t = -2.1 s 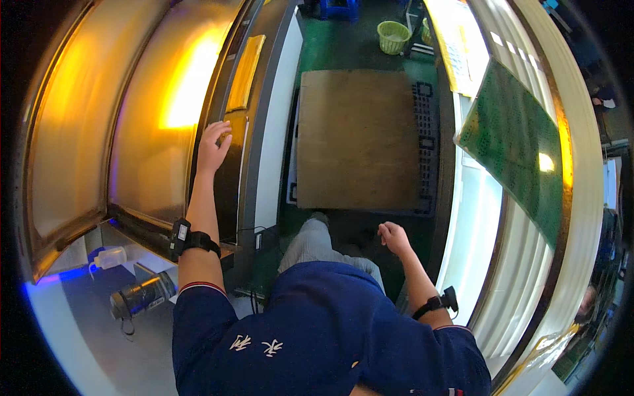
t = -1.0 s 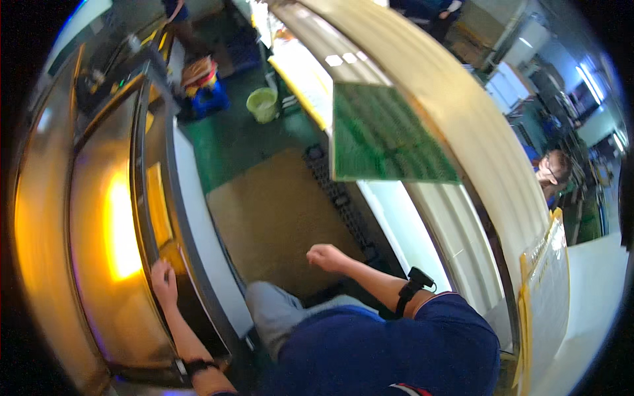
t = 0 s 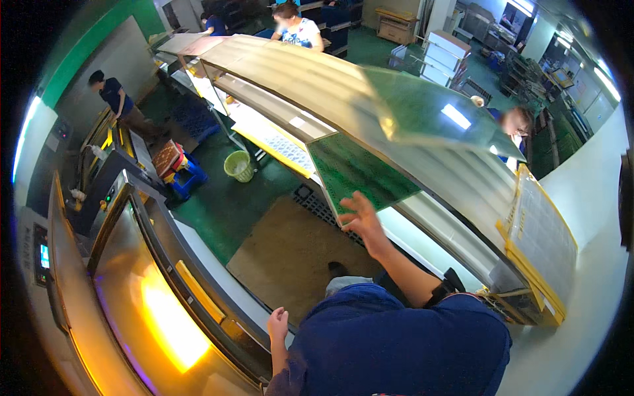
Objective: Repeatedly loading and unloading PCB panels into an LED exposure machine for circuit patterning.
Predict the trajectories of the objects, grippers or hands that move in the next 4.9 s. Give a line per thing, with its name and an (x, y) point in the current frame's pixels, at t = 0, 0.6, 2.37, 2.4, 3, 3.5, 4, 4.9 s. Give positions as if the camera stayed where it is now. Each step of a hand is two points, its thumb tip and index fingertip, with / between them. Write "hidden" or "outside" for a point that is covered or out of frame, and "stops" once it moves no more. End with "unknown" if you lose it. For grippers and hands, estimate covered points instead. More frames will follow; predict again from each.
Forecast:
green PCB panel: (438, 112) (250, 148) (192, 380) stops
yellow squeegee: (200, 290) (200, 290) hidden hidden hidden (226, 292) (214, 253) (198, 382)
upper exposure drawer with clear lid and black handle: (79, 307) (79, 307) (186, 337) (186, 336) (208, 324) stops
left hand: (286, 312)/(281, 309) (236, 315)/(230, 312) (191, 326)/(184, 330) (193, 331)/(186, 337) (207, 351)/(201, 361) unknown
right hand: (351, 220)/(348, 198) (257, 202)/(258, 197) (209, 266)/(203, 262) (209, 266)/(203, 262) (217, 267)/(215, 268) (218, 250)/(215, 252) (195, 210)/(193, 222) (163, 354)/(167, 367)

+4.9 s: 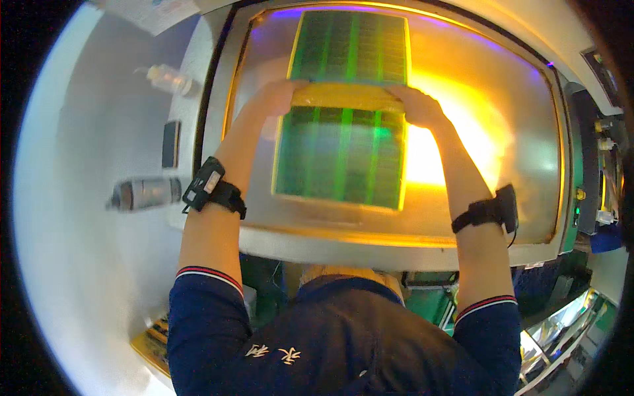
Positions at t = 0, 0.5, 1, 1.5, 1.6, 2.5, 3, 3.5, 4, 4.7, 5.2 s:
yellow squeegee: (347, 95) (351, 168) (353, 240) (391, 83) (387, 47) (387, 238) (424, 213) (416, 233) (377, 67) (399, 225) (421, 221)
left hand: (293, 98)/(314, 81) (296, 26)/(312, 15) (292, 228)/(314, 203) (329, 83)/(349, 67) (338, 51)/(358, 37) (318, 248)/(342, 220) (375, 242)/(395, 211) (349, 253)/(369, 224) (314, 85)/(332, 66) (335, 217)/(357, 199) (367, 251)/(373, 221)
right hand: (415, 108)/(395, 88) (398, 35)/(382, 22) (412, 243)/(396, 223) (442, 100)/(423, 78) (446, 67)/(426, 48) (425, 259)/(419, 239) (564, 221)/(577, 226) (532, 230)/(544, 221) (440, 303)/(463, 299) (435, 251)/(444, 218) (459, 225)/(452, 207)

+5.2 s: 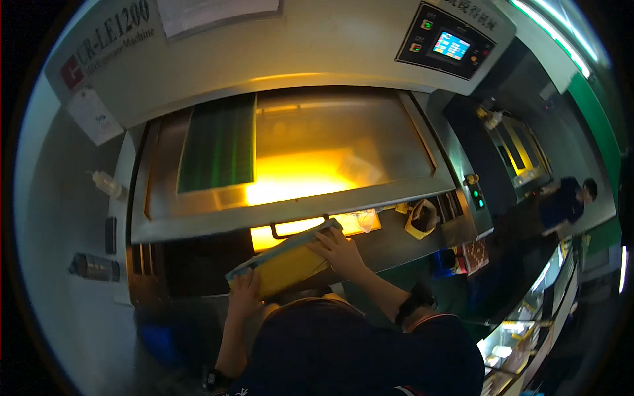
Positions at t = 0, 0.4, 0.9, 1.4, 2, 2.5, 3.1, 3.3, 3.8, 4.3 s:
green PCB panel: hidden hidden (212, 161) (212, 161) hidden hidden (253, 225) (256, 220) (258, 231) outside
yellow squeegee: (287, 262) (331, 256) (315, 257) hidden hidden hidden hidden hidden hidden hidden
lower exposure drawer with clear lid and black handle: hidden hidden (279, 168) (260, 194) (138, 243) (182, 197) (156, 192) (214, 221) stops
left hand: (260, 301)/(257, 275) (286, 337)/(276, 321) (268, 330)/(261, 313) (210, 330)/(207, 313) (100, 288)/(107, 248) (60, 266)/(78, 227) (63, 250)/(81, 208) (117, 238)/(124, 203) (201, 293)/(203, 276) (227, 329)/(235, 322)
right hand: (329, 257)/(313, 244) (369, 255)/(361, 247) (300, 238)/(296, 218) (304, 284)/(320, 275) (249, 292)/(254, 289) (282, 227)/(293, 219) (287, 230)/(305, 226) (299, 233)/(307, 235) (294, 271)/(304, 271) outside

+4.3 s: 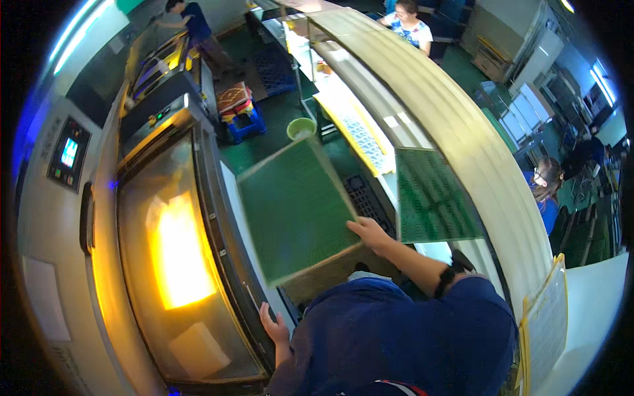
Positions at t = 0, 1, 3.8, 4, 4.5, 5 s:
green PCB panel: (295, 210) (434, 204) stops
left hand: (276, 312)/(265, 304) (298, 295)/(292, 289) (251, 288)/(227, 285) (257, 288)/(232, 283) (281, 307)/(264, 295) (327, 276)/(330, 277)
right hand: (344, 226)/(345, 233) (389, 256)/(393, 266) unknown

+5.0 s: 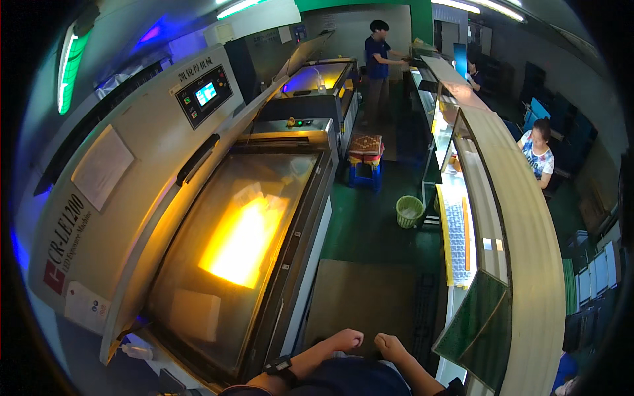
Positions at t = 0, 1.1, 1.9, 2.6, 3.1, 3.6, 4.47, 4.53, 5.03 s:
green PCB panel: hidden hidden hidden (549, 317) (460, 265) (264, 284) (213, 282) (212, 288) (207, 285)
lower exposure drawer with clear lid and black handle: (173, 203) (173, 203) (173, 203) (173, 203) (173, 203) (173, 203) (174, 218) (177, 227) (241, 255)
left hand: (355, 344)/(357, 346) (302, 330)/(301, 333) (313, 328)/(312, 331) (326, 327)/(328, 330) (387, 249)/(397, 260) (263, 328)/(264, 325) (247, 307)/(236, 303) (247, 310)/(236, 306) (291, 288)/(292, 280)
right hand: (376, 339)/(378, 343) (343, 313)/(343, 319) (385, 327)/(382, 332) (500, 285)/(495, 279) (445, 355)/(443, 345) (342, 294)/(340, 296) (204, 179)/(194, 164) (205, 187)/(196, 175) (315, 274)/(314, 266)

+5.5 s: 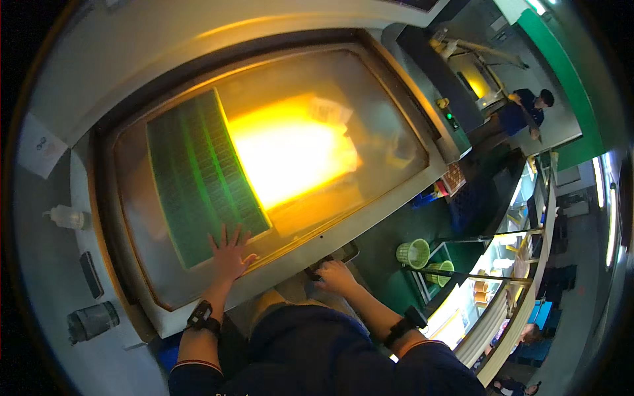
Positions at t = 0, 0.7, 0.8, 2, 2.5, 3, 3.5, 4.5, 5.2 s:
yellow squeegee: hidden (301, 221) (303, 218) (251, 268) (182, 127) (195, 177) (216, 164) (271, 248) (303, 212)
lower exposure drawer with clear lid and black handle: (272, 168) (257, 172) stops
left hand: (257, 257)/(249, 233) (280, 254)/(263, 227) (282, 252)/(266, 225) (216, 292)/(213, 268) (152, 148)/(157, 132) (161, 202)/(165, 184) (181, 191)/(185, 166) (236, 292)/(236, 262) (280, 259)/(276, 233)
right hand: (319, 283)/(321, 276) (344, 239)/(345, 229) (345, 240)/(347, 230) (289, 251)/(273, 244) (217, 118)/(203, 111) (236, 166)/(216, 155) (259, 153)/(240, 143) (341, 193)/(337, 185) (427, 129)/(436, 126)

